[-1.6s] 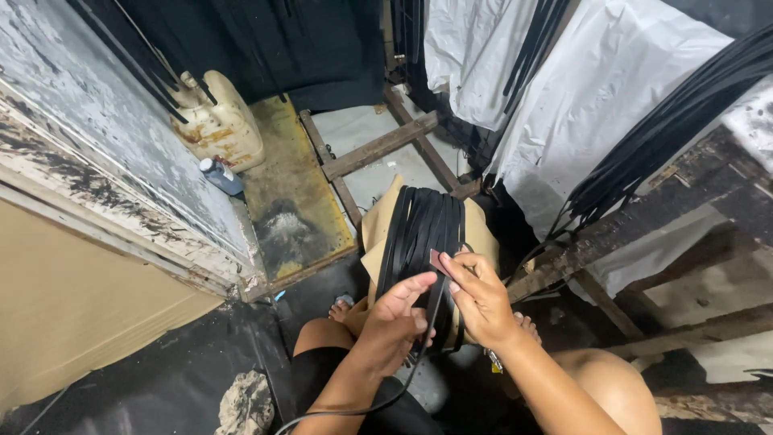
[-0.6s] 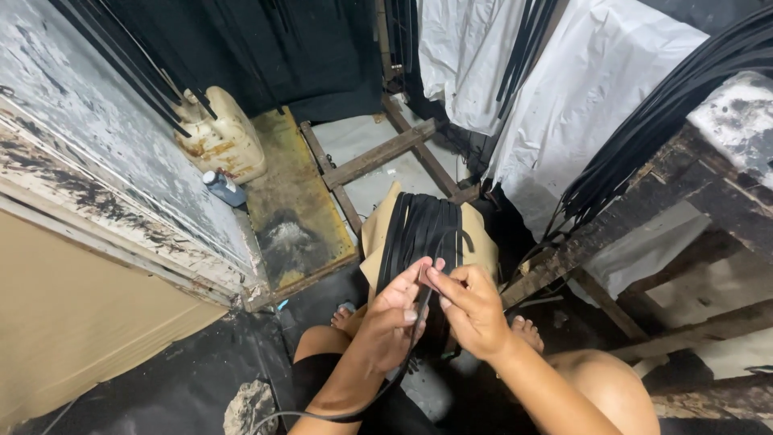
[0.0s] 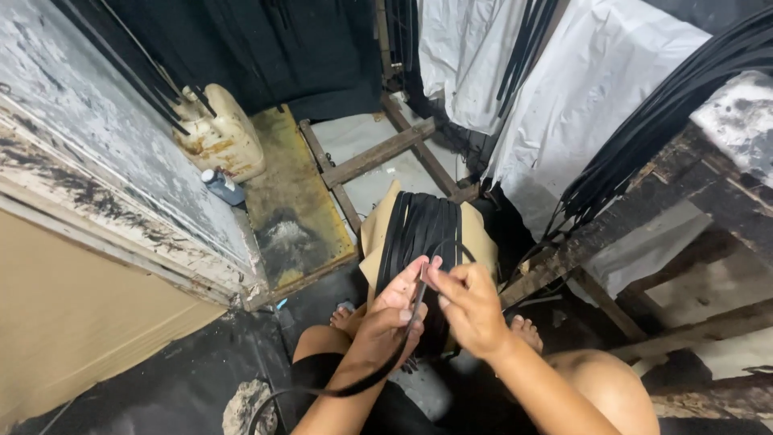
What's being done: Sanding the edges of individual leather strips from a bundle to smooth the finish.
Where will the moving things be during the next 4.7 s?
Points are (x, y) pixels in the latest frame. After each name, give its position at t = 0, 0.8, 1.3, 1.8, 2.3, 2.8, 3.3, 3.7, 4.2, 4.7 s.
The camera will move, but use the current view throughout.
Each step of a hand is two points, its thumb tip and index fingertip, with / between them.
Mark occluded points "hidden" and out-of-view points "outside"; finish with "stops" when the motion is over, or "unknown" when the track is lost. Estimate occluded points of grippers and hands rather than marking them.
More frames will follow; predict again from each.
small reddish sandpaper piece: (428, 274) (408, 315) (412, 303) (433, 264) (426, 277) (427, 283) (406, 317) (428, 276) (406, 316) (430, 277)
black leather strip: (412, 320) (405, 330) (407, 328) (409, 317) (417, 319) (412, 317) (407, 335) (420, 318) (407, 336) (414, 315)
left hand: (413, 313)/(426, 259) (418, 301)/(422, 261) (412, 318)/(427, 264) (407, 315)/(423, 263) (421, 297)/(425, 264) (412, 312)/(424, 264) (415, 319)/(424, 268) (419, 298)/(423, 281) (411, 309)/(420, 266) (413, 321)/(429, 266)
right hand: (444, 291)/(436, 274) (433, 321)/(415, 308) (411, 296)/(436, 338) (451, 279)/(438, 257) (445, 291)/(432, 278) (445, 289)/(429, 278) (435, 325)/(412, 310) (449, 290)/(435, 270) (429, 321)/(408, 312) (450, 287)/(434, 270)

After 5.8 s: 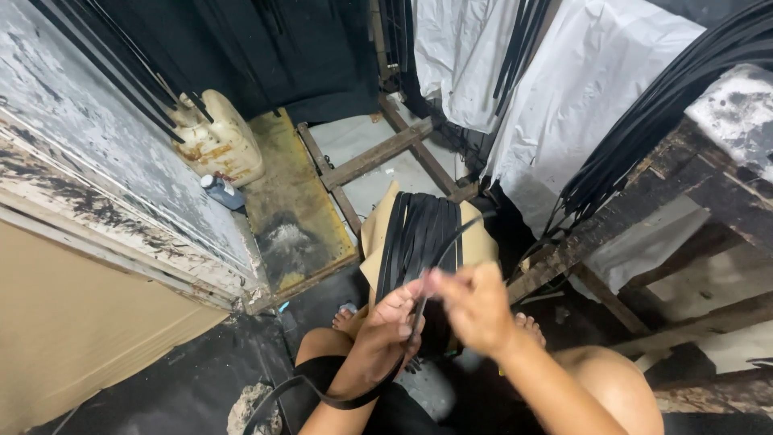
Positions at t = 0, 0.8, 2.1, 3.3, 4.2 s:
small reddish sandpaper piece: (431, 283) (428, 289) (408, 311) (420, 303) (441, 261)
black leather strip: (415, 320) (413, 319) (403, 337) (406, 339) (414, 328)
right hand: (443, 283)/(428, 276) (433, 284)/(412, 300) (435, 316)/(414, 308) (418, 293)/(451, 330) (458, 278)/(448, 254)

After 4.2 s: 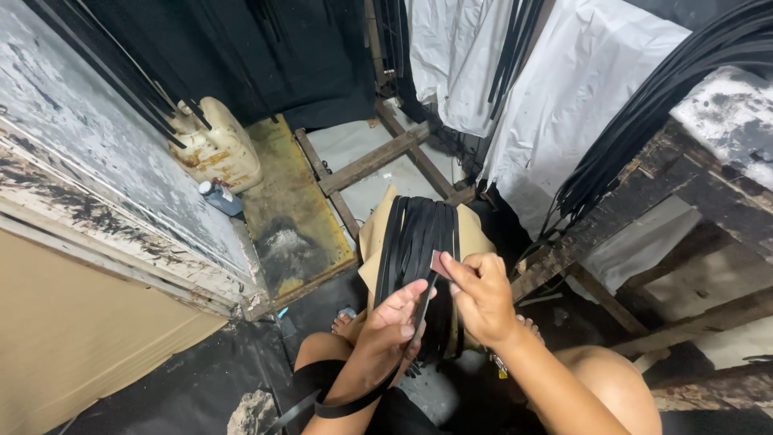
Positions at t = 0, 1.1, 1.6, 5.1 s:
small reddish sandpaper piece: (440, 263) (435, 276) (429, 277) hidden
black leather strip: (413, 331) (406, 338) (405, 335) outside
left hand: (414, 328)/(425, 284) (403, 335)/(423, 295) (402, 332)/(419, 291) outside
right hand: (457, 281)/(446, 257) (454, 289)/(443, 273) (456, 288)/(438, 275) unknown

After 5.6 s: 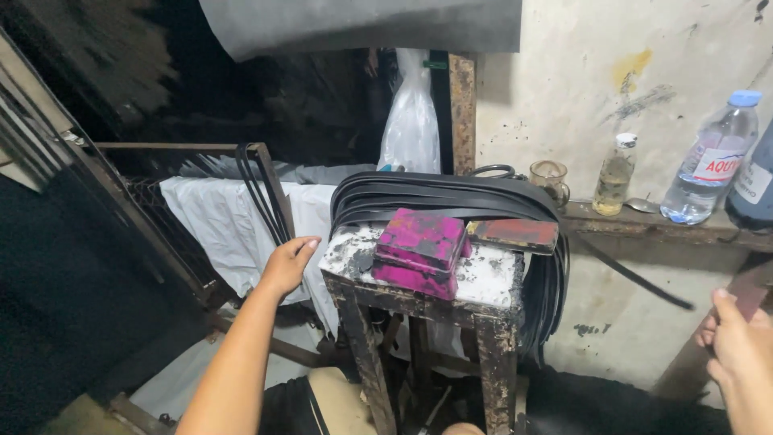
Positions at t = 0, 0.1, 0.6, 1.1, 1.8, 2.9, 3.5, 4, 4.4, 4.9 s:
small reddish sandpaper piece: hidden (760, 318) (549, 338) (311, 361) (320, 397) (333, 369) (341, 368) (322, 392) (306, 411) (321, 383)
black leather strip: hidden hidden hidden hidden (315, 430) (329, 418) (332, 420) (317, 427) outside (309, 434)
left hand: (314, 242)/(320, 240) (302, 271)/(307, 267) outside outside outside outside outside outside outside outside
right hand: (720, 290)/(720, 309) (751, 311)/(740, 317) (596, 400)/(622, 369) (309, 368)/(310, 341) (312, 405)/(314, 399) (318, 377)/(313, 371) (331, 377)/(331, 376) (310, 400)/(310, 402) (290, 426)/(291, 408) (304, 402)/(299, 393)

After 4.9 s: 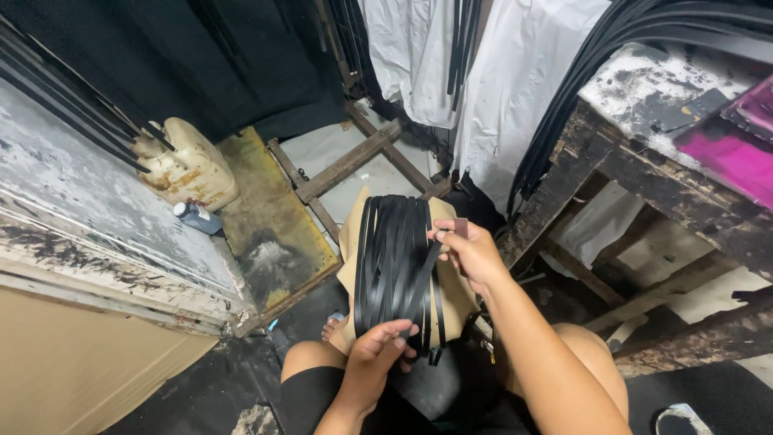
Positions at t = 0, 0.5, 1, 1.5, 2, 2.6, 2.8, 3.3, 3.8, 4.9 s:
small reddish sandpaper piece: (460, 227) (451, 236) (445, 244) (423, 277) (416, 276) (418, 288) (413, 292) (388, 334) (410, 281) (403, 282)
black leather strip: (429, 263) (425, 270) (397, 272) (410, 278) (408, 289) (408, 302) (405, 304) (406, 290) (405, 306) (409, 310)
left hand: (401, 337)/(409, 324) (401, 346)/(407, 325) (390, 300)/(390, 263) (402, 292)/(408, 256) (401, 302)/(411, 260) (401, 319)/(414, 272) (396, 324)/(409, 276) (400, 330)/(403, 281) (396, 299)/(403, 285) (388, 290)/(404, 287)
right hand: (437, 236)/(433, 224) (431, 241)/(427, 234) (454, 230)/(439, 211) (430, 295)/(423, 264) (424, 293)/(419, 270) (438, 299)/(421, 286) (422, 298)/(403, 290) (402, 330)/(389, 334) (429, 287)/(410, 275) (419, 297)/(403, 278)

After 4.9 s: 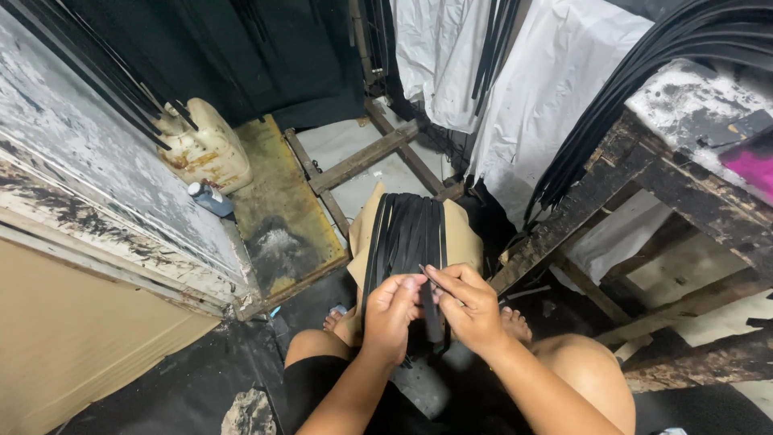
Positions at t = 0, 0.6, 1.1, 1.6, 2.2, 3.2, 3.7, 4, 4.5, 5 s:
small reddish sandpaper piece: (428, 273) (431, 272) (421, 293) (411, 323) (419, 310) (413, 303) (424, 284) (422, 274) (421, 283) (412, 308)
black leather strip: (429, 302) (419, 308) (408, 315) (413, 306) (410, 316) (410, 323) (407, 320) (407, 316) (410, 322) (404, 330)
left hand: (411, 281)/(425, 279) (409, 288)/(409, 270) (408, 314)/(419, 266) (410, 315)/(421, 268) (414, 307)/(424, 267) (415, 300)/(415, 273) (409, 312)/(418, 271) (407, 314)/(418, 272) (410, 315)/(420, 274) (413, 309)/(419, 273)
right hand: (442, 290)/(429, 269) (444, 285)/(433, 266) (422, 287)/(424, 310) (416, 324)/(408, 326) (414, 304)/(431, 329) (435, 304)/(416, 297) (434, 294)/(421, 285) (432, 281)/(423, 271) (423, 278)/(436, 308) (423, 309)/(410, 304)

